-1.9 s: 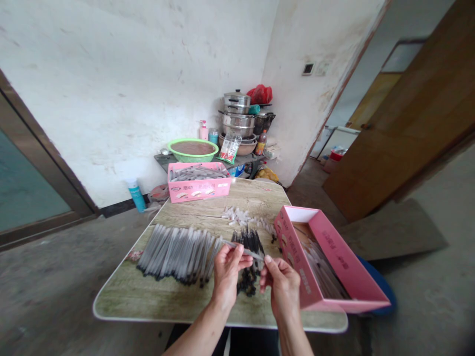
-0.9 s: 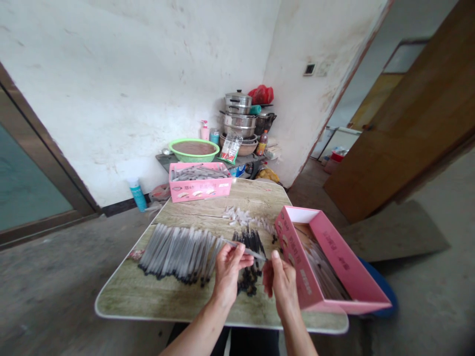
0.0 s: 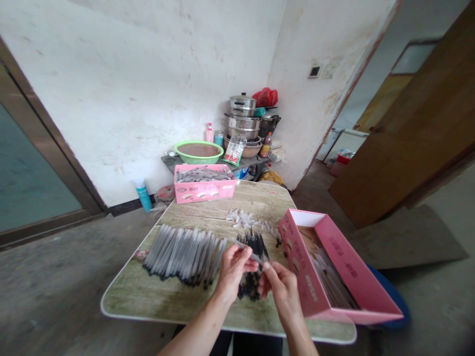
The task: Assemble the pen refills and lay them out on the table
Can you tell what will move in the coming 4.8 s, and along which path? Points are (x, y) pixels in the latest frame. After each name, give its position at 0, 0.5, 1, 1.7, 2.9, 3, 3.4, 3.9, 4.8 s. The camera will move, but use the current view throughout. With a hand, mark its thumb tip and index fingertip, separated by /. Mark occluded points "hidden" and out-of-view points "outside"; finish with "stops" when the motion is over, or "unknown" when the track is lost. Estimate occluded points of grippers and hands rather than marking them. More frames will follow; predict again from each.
translucent pen barrel: (251, 254) (265, 251) (264, 252) (254, 256) hidden hidden hidden hidden hidden
thin black ink refill: hidden hidden hidden (267, 254) (267, 254) (267, 254) (267, 254) (266, 252) (257, 263)
left hand: (250, 247)/(251, 250) (239, 225)/(239, 227) (241, 234)/(245, 233) (243, 232)/(246, 237) (205, 225)/(205, 222) (203, 228)/(204, 226) (206, 233)/(207, 230) (225, 229)/(228, 225) (254, 248)/(255, 254)
right hand: (269, 262)/(266, 278) (278, 266)/(277, 285) (280, 269)/(275, 272) (267, 278)/(261, 277) (266, 276)/(263, 291) (268, 277)/(266, 292) (273, 276)/(270, 280) (276, 269)/(271, 274) (319, 263)/(317, 264)

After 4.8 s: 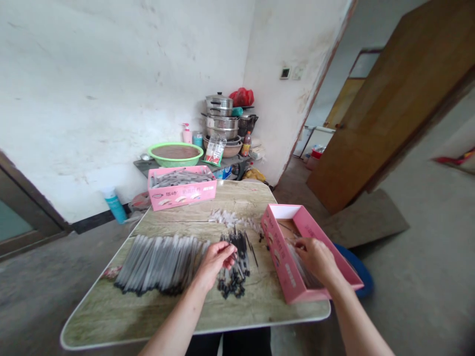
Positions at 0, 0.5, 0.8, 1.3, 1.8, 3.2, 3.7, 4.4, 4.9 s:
translucent pen barrel: hidden hidden hidden (285, 220) (257, 233) (230, 258) (226, 246) (232, 249) (232, 248)
thin black ink refill: (238, 261) (241, 265) (242, 269) (239, 274) (238, 284) (233, 281) hidden hidden hidden
small black pen tip: hidden hidden hidden hidden hidden hidden (248, 273) (246, 258) (246, 258)
left hand: (235, 247)/(237, 253) (240, 248)/(242, 252) (241, 251)/(244, 255) (245, 261)/(249, 267) (249, 270)/(251, 275) (229, 243)/(229, 247) (221, 242)/(220, 242) (227, 243)/(225, 246) (226, 243)/(224, 247)
right hand: (296, 252)/(295, 252) (295, 260)/(300, 263) (290, 261)/(291, 258) (282, 228)/(283, 235) (254, 241)/(258, 246) (248, 253)/(248, 266) (249, 274)/(248, 278) (248, 262)/(252, 261) (248, 261)/(252, 260)

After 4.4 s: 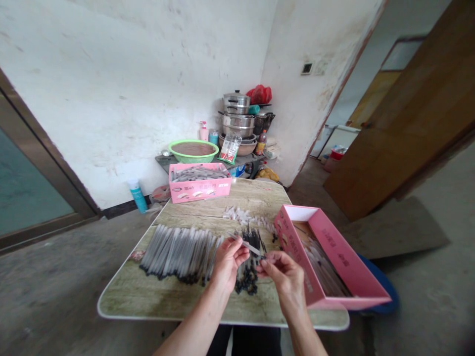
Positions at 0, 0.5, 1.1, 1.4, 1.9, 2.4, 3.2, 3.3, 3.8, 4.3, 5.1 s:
translucent pen barrel: (248, 245) (248, 245) (248, 245) (248, 245) (248, 246) (248, 246) (247, 246) (249, 248) (268, 252) (268, 254) (248, 263)
left hand: (243, 239)/(240, 242) (242, 239)/(239, 242) (243, 239)/(241, 243) (244, 241)/(241, 241) (244, 243)/(243, 241) (244, 241)/(242, 241) (245, 242)/(243, 241) (247, 244)/(245, 244) (229, 235)/(231, 234) (235, 257)/(238, 256) (235, 237)/(236, 235)
right hand: (264, 260)/(268, 260) (264, 258)/(267, 258) (263, 257)/(265, 257) (266, 254)/(265, 260) (268, 255)/(265, 264) (271, 253)/(266, 267) (267, 255)/(264, 269) (267, 257)/(263, 270) (278, 272)/(276, 291) (278, 275)/(275, 293) (264, 286)/(260, 297)

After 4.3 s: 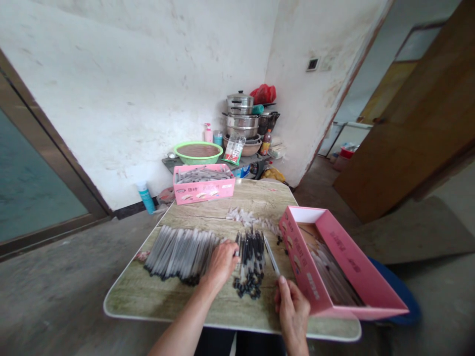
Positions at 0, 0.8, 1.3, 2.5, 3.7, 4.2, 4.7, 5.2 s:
translucent pen barrel: (272, 257) (249, 266) (248, 266) hidden hidden hidden hidden hidden
thin black ink refill: hidden (268, 254) (268, 254) (268, 254) (273, 259) (250, 262) (253, 265) (255, 283)
left hand: (237, 259)/(240, 258) (237, 239)/(238, 237) (239, 238)/(241, 237) (212, 228)/(212, 220) (231, 238)/(234, 234) (252, 249)/(252, 254) (254, 248)/(255, 251) (263, 266)/(267, 274)
right hand: (282, 279)/(279, 298) (267, 291)/(262, 302) (260, 290)/(256, 293) (263, 284)/(258, 293) (281, 270)/(278, 274) (312, 256)/(309, 256) (320, 251)/(319, 247) (282, 235)/(286, 241)

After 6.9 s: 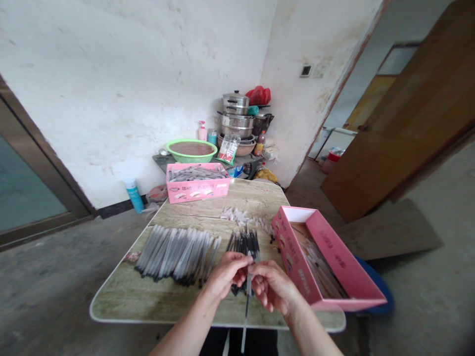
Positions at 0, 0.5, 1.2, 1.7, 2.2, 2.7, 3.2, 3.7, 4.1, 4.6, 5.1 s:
translucent pen barrel: (249, 274) (236, 249) (236, 246) (241, 253) (241, 250) (240, 249) (240, 248) (239, 248) (239, 248) (234, 247) (229, 247)
small clear pen cap: hidden hidden (260, 256) (261, 268) (258, 261) (258, 260) (258, 260) (259, 261) (257, 262) (259, 265) hidden
left hand: (253, 256)/(250, 269) (236, 244)/(238, 245) (231, 235)/(230, 238) (235, 241)/(234, 243) (232, 240)/(231, 245) (233, 240)/(232, 244) (232, 240)/(232, 242) (232, 240)/(231, 241) (234, 242)/(234, 242) (231, 241)/(233, 243) (226, 240)/(228, 242)
right hand: (249, 266)/(249, 283) (263, 232)/(266, 231) (262, 257)/(264, 264) (265, 266)/(261, 261) (263, 262)/(265, 264) (263, 262)/(265, 264) (262, 262)/(264, 265) (263, 263)/(265, 263) (262, 264)/(262, 265) (264, 264)/(264, 266) (265, 266)/(262, 265)

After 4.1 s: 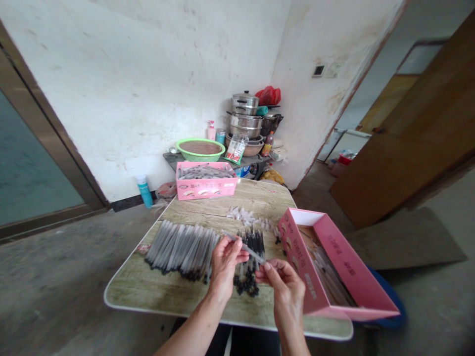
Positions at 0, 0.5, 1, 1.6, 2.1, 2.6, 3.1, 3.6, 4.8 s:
translucent pen barrel: (246, 247) (241, 246) (236, 246) (239, 248) (248, 252) stops
right hand: (268, 264)/(269, 266) (270, 265)/(270, 267) (271, 267)/(267, 266) (257, 270)/(258, 276) (265, 267)/(262, 265) (262, 267)/(262, 269) (266, 265)/(264, 267) (265, 265)/(262, 270) (268, 263)/(260, 275)

